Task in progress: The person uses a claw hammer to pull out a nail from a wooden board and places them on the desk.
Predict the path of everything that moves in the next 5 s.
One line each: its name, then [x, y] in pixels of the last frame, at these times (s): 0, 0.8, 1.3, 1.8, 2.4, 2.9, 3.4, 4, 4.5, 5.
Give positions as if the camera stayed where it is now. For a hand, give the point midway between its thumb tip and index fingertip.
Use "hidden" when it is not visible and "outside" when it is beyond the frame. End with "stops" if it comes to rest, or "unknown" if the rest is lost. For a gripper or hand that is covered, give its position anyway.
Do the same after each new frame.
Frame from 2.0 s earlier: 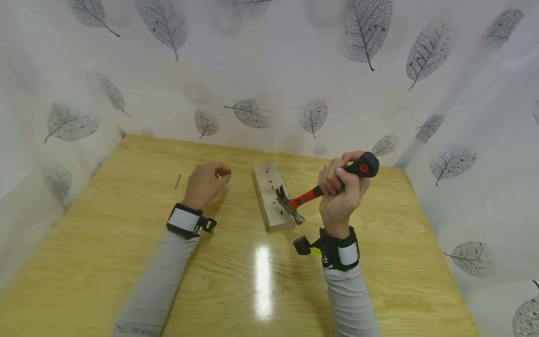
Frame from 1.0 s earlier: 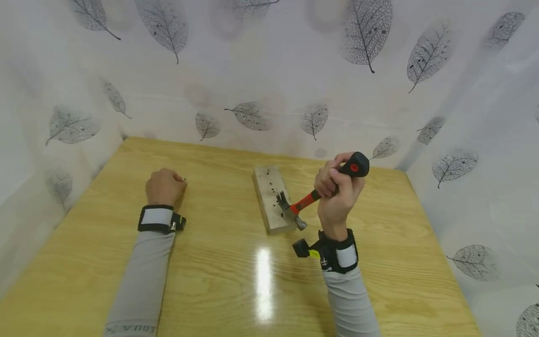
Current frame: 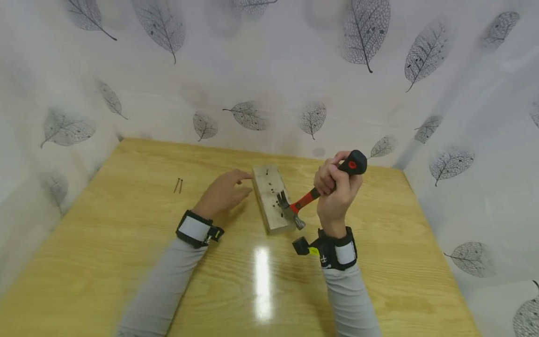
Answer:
red and black claw hammer: [310, 196] [297, 165] [288, 159] [282, 152] [275, 145] [278, 151] [278, 153] [281, 159] [297, 164] [301, 172]
left hand: [249, 183] [262, 196] stops
right hand: [331, 161] [302, 122] [288, 115] [280, 106] [268, 100] [277, 105] [282, 113] [287, 124] [314, 138] [323, 153]

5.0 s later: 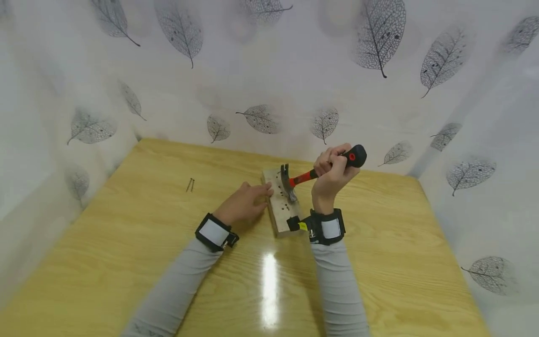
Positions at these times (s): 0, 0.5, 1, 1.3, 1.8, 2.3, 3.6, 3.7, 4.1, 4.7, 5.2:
red and black claw hammer: [312, 174] [310, 176] [314, 180] [315, 181] [316, 183] [318, 184] [320, 183] [320, 183] [324, 181] [347, 206] [344, 207]
small dark nail: [285, 170] [280, 175] [278, 180] [276, 184] [272, 184] [265, 181] [199, 180] [199, 180] hidden hidden hidden
left hand: [269, 199] [270, 197] [273, 185] [275, 188] [273, 187] [265, 182] [198, 184] [197, 184] [199, 178] [207, 172] [210, 173]
right hand: [334, 156] [333, 157] [337, 157] [337, 158] [338, 159] [339, 158] [338, 153] [339, 153] [344, 152] [357, 155] [348, 160]

